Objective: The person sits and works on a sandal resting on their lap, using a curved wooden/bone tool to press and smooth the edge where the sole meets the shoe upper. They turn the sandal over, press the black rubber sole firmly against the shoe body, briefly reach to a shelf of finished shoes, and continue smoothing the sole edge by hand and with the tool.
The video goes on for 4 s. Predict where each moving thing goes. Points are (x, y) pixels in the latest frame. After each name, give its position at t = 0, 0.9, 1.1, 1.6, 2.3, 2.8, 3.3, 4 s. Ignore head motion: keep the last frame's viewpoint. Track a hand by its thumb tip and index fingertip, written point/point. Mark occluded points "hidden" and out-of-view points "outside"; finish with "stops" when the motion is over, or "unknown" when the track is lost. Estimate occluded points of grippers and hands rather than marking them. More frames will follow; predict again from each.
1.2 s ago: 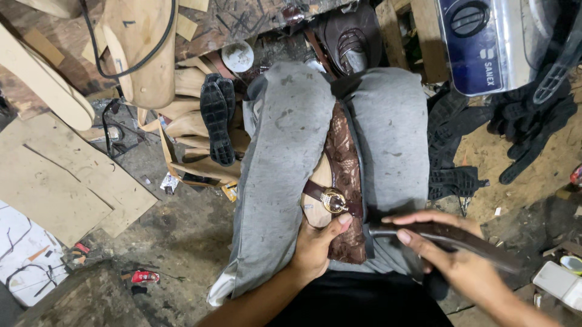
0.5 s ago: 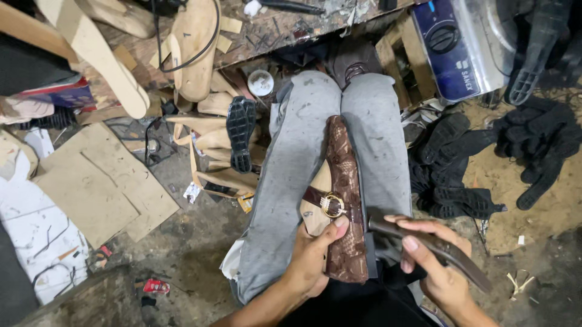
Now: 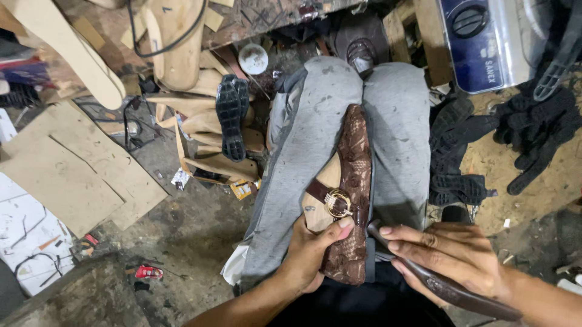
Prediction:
brown patterned sandal with gold buckle: (346, 195) (351, 186) (352, 186) (355, 186) (355, 186) (392, 234) (353, 194) (357, 175)
curved metal cobbler's tool with black handle: (435, 282) (446, 219) (442, 211) (448, 185) (440, 166) (442, 221) (434, 212) (455, 169)
left hand: (343, 223)/(343, 208) (353, 223)/(346, 207) (353, 223)/(344, 205) (358, 222)/(348, 204) (355, 227)/(344, 197) (401, 193)/(423, 157) (364, 91)/(384, 127) (361, 81)/(379, 121)
right hand: (402, 257)/(401, 241) (415, 212)/(404, 203) (420, 198)/(408, 192) (420, 179)/(413, 170) (434, 162)/(413, 156) (445, 211)/(423, 204) (416, 203)/(404, 189) (420, 166)/(412, 158)

